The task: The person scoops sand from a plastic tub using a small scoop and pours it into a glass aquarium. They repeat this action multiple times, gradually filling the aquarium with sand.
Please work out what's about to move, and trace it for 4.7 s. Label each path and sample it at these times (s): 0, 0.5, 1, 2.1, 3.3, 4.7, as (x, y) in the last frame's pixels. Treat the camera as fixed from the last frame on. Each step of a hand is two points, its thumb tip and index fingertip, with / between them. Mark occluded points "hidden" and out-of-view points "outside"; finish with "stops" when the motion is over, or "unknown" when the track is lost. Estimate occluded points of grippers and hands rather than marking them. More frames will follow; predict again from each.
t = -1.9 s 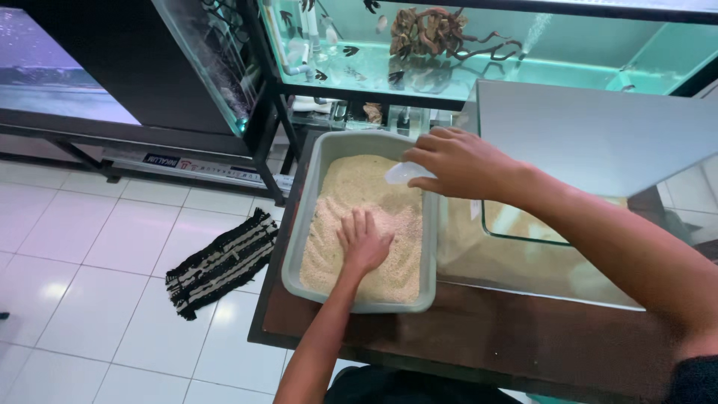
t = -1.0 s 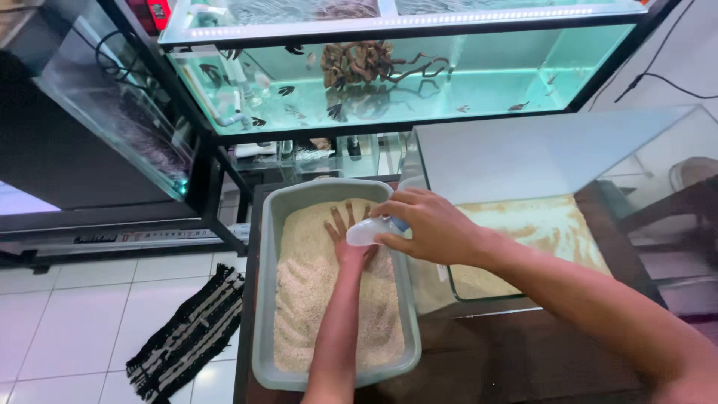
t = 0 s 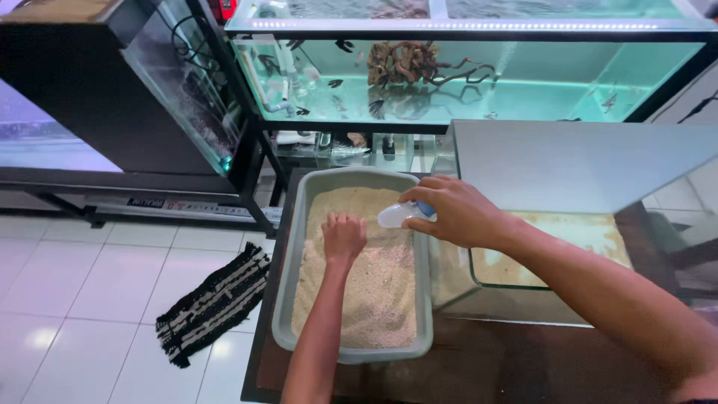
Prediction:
translucent plastic scoop with blue handle: (401, 214) (394, 219) (466, 199) hidden (485, 228) (350, 217)
left hand: (365, 222)/(354, 225) (348, 206)/(360, 211) (430, 161)/(442, 169) (496, 200)/(481, 176) (504, 181)/(490, 186) (316, 202)/(324, 195)
right hand: (404, 224)/(402, 202) (396, 228)/(394, 206) (477, 176)/(491, 185) (429, 263)/(413, 261) (484, 216)/(481, 222) (363, 224)/(341, 200)

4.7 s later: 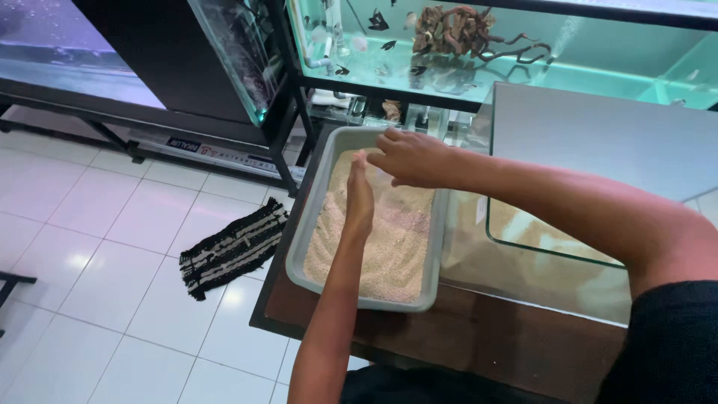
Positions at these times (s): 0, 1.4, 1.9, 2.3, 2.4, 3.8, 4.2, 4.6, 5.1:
translucent plastic scoop with blue handle: (384, 176) (513, 205) (508, 224) (504, 241) (511, 234) (382, 181) (409, 159) (506, 159) (545, 187)
left hand: (355, 153)/(362, 151) (566, 196)/(556, 180) (551, 186)/(545, 167) (552, 179)/(535, 167) (555, 173)/(536, 166) (349, 162)/(375, 157) (378, 149)/(390, 142) (475, 114)/(491, 108) (575, 172)/(560, 160)
right hand: (395, 185)/(377, 158) (521, 219)/(525, 207) (489, 265)/(495, 266) (507, 231)/(516, 239) (517, 225)/(527, 231) (392, 179)/(388, 160) (414, 162)/(425, 142) (528, 142)/(533, 147) (554, 187)/(558, 180)

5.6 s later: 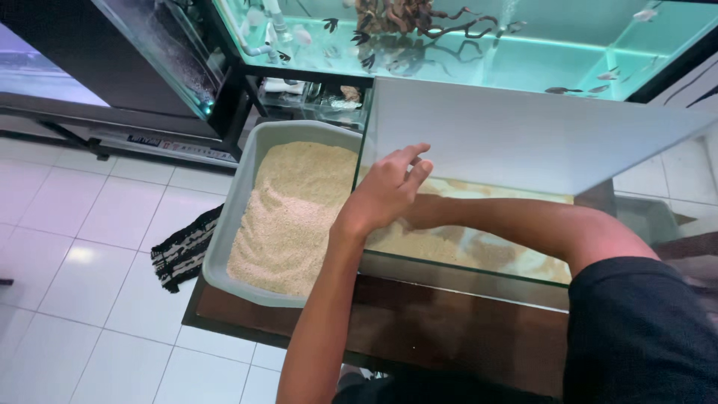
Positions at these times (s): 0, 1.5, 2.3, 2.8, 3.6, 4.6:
translucent plastic scoop with blue handle: (393, 228) (379, 159) (296, 180) (270, 186) (468, 191) (461, 209)
left hand: (430, 161)/(430, 147) (319, 127)/(351, 108) (223, 172)/(254, 167) (240, 165)/(277, 162) (477, 143)/(480, 174) (489, 168)/(470, 174)
right hand: (394, 229)/(396, 213) (392, 143)/(387, 159) (302, 166)/(312, 164) (265, 197)/(270, 170) (470, 163)/(485, 174) (478, 229)/(477, 205)

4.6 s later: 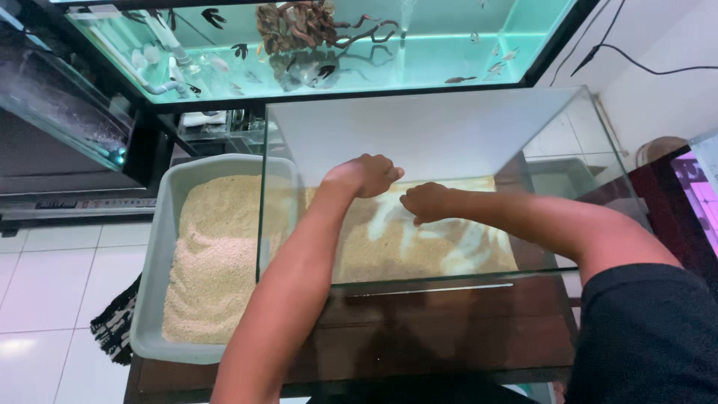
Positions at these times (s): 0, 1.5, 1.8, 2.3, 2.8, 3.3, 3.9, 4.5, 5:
translucent plastic scoop with blue handle: (397, 210) (402, 149) (352, 140) (219, 187) (216, 228) (212, 219) (364, 172) (381, 193) (333, 267)
left hand: (400, 172)/(388, 179) (347, 59)/(400, 91) (292, 70)/(355, 91) (124, 150)/(199, 145) (156, 214)/(196, 204) (144, 195)/(192, 182) (344, 155)/(341, 130) (341, 186)/(339, 164) (337, 183)/(338, 164)
right hand: (417, 225)/(411, 202) (412, 134)/(399, 141) (366, 126)/(356, 139) (216, 165)/(222, 169) (212, 224)/(219, 204) (207, 224)/(220, 196) (353, 151)/(375, 161) (388, 203)/(390, 185) (335, 270)/(338, 263)

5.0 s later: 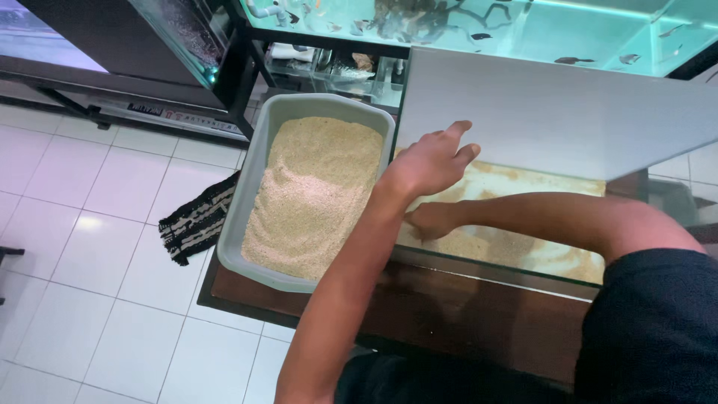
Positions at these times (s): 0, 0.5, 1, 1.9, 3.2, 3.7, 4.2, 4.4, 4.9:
translucent plastic scoop with blue handle: (408, 231) (439, 212) (472, 158) (309, 176) (389, 157) (541, 169) (480, 168) (445, 217) (443, 227)
left hand: (472, 147)/(467, 127) (481, 135)/(469, 130) (432, 81)/(473, 101) (240, 167)/(279, 158) (350, 112)/(400, 103) (559, 151)/(552, 124) (473, 157)/(467, 147) (468, 151)/(458, 145) (468, 149)/(455, 147)
right hand: (411, 235)/(413, 229) (449, 207)/(447, 209) (493, 141)/(481, 152) (311, 174)/(323, 162) (379, 140)/(394, 137) (544, 152)/(556, 164) (495, 184)/(492, 157) (451, 225)/(448, 216) (453, 228)/(443, 228)

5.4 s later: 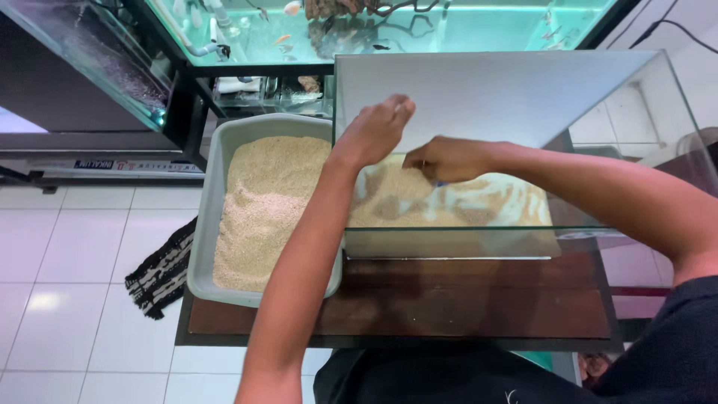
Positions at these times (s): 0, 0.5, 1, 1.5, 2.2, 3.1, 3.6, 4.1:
translucent plastic scoop with blue handle: (408, 180) (365, 124) (263, 184) (254, 216) (276, 179) (473, 157) (476, 172) (434, 246)
left hand: (411, 104)/(410, 105) (301, 72)/(346, 81) (192, 151)/(239, 145) (201, 203)/(236, 197) (236, 147)/(272, 136) (484, 136)/(472, 130) (465, 154)/(455, 153) (455, 155)/(444, 159)
right hand: (427, 173)/(413, 176) (385, 109)/(363, 113) (264, 179)/(270, 173) (265, 212)/(260, 195) (270, 173)/(273, 158) (477, 163)/(481, 143) (508, 183)/(487, 166) (447, 255)/(444, 245)

